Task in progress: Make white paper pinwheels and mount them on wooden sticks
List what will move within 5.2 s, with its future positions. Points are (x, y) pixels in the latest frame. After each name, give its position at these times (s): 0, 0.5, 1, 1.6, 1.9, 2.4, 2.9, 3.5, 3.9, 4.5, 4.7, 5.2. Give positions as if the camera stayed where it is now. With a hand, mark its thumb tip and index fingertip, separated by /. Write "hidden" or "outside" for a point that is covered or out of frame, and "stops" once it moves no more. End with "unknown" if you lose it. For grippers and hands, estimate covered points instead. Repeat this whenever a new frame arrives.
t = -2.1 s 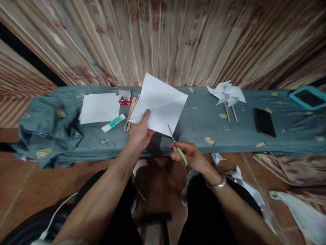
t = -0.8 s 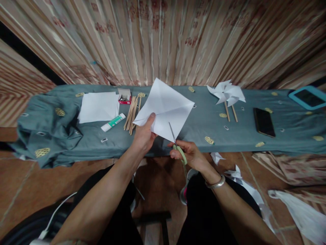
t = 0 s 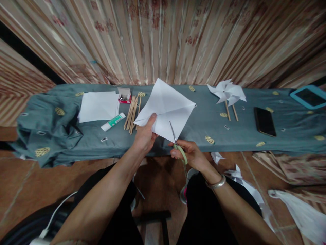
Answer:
creased white paper square: (166, 112) (165, 112) (167, 114) (166, 115) (166, 114) (166, 115) (166, 115) (166, 115) (159, 110) (174, 133) (175, 136) (176, 115)
scissors with light green handles: (177, 144) (177, 143) (177, 142) (177, 142) (177, 141) (176, 141) (176, 141) (176, 141) (177, 145) (206, 126) (199, 130) (197, 119)
left hand: (157, 114)/(152, 107) (156, 113)/(151, 107) (158, 116)/(156, 110) (158, 116)/(156, 110) (157, 116)/(156, 111) (158, 116)/(156, 111) (158, 116)/(156, 111) (159, 116)/(158, 112) (152, 112)/(148, 105) (168, 128)/(164, 124) (170, 129)/(166, 127) (180, 127)/(177, 125)
right hand: (169, 153)/(169, 150) (169, 153)/(169, 149) (169, 152)/(170, 151) (168, 151)/(171, 150) (168, 151)/(172, 151) (167, 150)/(170, 151) (167, 149)/(169, 150) (167, 149)/(169, 150) (171, 156)/(172, 155) (194, 136)/(196, 127) (190, 143)/(189, 135) (184, 121)/(186, 118)

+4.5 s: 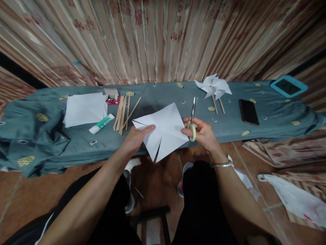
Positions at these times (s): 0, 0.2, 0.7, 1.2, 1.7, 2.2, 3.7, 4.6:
creased white paper square: (162, 130) (163, 133) (162, 113) (154, 113) (137, 103) (144, 104) (146, 106) (146, 107)
scissors with light green handles: (192, 121) (186, 126) (183, 115) (176, 118) (163, 138) (163, 143) stops
left hand: (156, 126)/(153, 123) (158, 127)/(155, 125) (166, 124)/(164, 122) (157, 120)/(148, 110) (142, 112)/(135, 104) (147, 114)/(142, 109) (149, 117)/(141, 109) (149, 117)/(144, 112)
right hand: (181, 132)/(183, 122) (177, 138)/(177, 131) (170, 118)/(174, 115) (163, 122)/(166, 117) (155, 147)/(156, 143) (155, 152)/(159, 150) stops

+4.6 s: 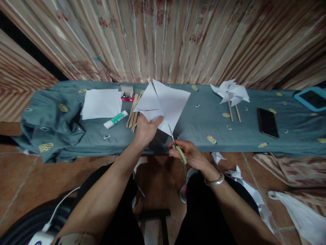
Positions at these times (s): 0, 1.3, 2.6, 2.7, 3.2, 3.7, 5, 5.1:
creased white paper square: (162, 107) (161, 107) (163, 108) (163, 108) (165, 110) (167, 112) (170, 115) (170, 115)
left hand: (164, 117)/(159, 111) (162, 116)/(159, 113) (164, 118)/(159, 111) (164, 118)/(159, 111) (166, 120)/(162, 114) (168, 122)/(163, 116) (170, 125)/(167, 120) (170, 125)/(167, 121)

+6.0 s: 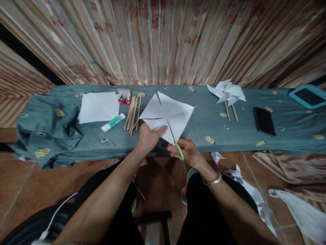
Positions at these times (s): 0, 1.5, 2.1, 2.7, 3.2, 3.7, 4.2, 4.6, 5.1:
creased white paper square: (166, 117) (175, 130) (182, 121) (167, 111) (156, 104) (161, 107) stops
scissors with light green handles: (175, 142) (206, 126) (211, 121) (193, 120) (180, 139) (181, 140) (180, 141) stops
left hand: (167, 127)/(163, 122) (169, 138)/(165, 131) (167, 119)/(171, 122) (173, 117)/(163, 107) (160, 113)/(149, 100) (164, 114)/(153, 101) (163, 115)/(151, 102) stops
right hand: (166, 149)/(170, 151) (198, 126)/(193, 127) (197, 121)/(198, 121) (183, 119)/(183, 121) (177, 146)/(170, 147) (176, 147)/(171, 148) (175, 149)/(172, 151) (174, 149)/(174, 151) (173, 151)/(172, 150)

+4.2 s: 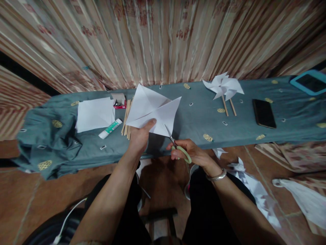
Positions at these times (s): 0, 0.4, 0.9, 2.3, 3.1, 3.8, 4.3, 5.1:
creased white paper square: (154, 112) (154, 112) (153, 111) (158, 114) (159, 116) stops
left hand: (157, 120)/(145, 106) (156, 119)/(145, 107) (155, 120)/(145, 108) (159, 122)/(149, 110) (162, 124)/(154, 113) (162, 125)/(154, 112) (164, 125)/(156, 114) (164, 126)/(158, 115)
right hand: (170, 154)/(169, 154) (170, 154)/(171, 154) (169, 155)/(170, 153) (169, 153)/(170, 153) (167, 153)/(169, 152) (166, 154)/(168, 148) (166, 152)/(169, 150) (165, 150)/(168, 150)

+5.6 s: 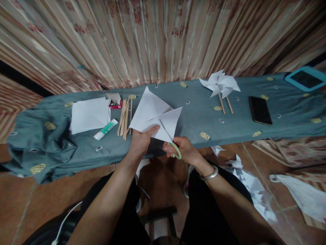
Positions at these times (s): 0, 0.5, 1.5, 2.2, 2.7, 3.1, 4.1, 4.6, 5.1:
creased white paper square: (156, 116) (156, 117) (149, 115) (159, 121) (158, 122) (156, 132) stops
scissors with light green handles: (171, 140) (171, 140) (180, 146) (192, 115) (188, 115) (187, 116) (190, 117) stops
left hand: (160, 125)/(154, 115) (160, 125)/(153, 115) (152, 122)/(143, 109) (161, 129)/(154, 120) (157, 129)/(154, 117) (148, 131)/(130, 112) (154, 152)/(162, 139) (154, 150)/(161, 139) (156, 144)/(161, 137)
right hand: (161, 149)/(165, 150) (161, 149)/(165, 150) (173, 157)/(177, 154) (193, 123)/(199, 113) (187, 118)/(188, 112) (185, 118)/(185, 113) (165, 140)/(157, 134) (173, 137)/(165, 130) (181, 132)/(178, 123)

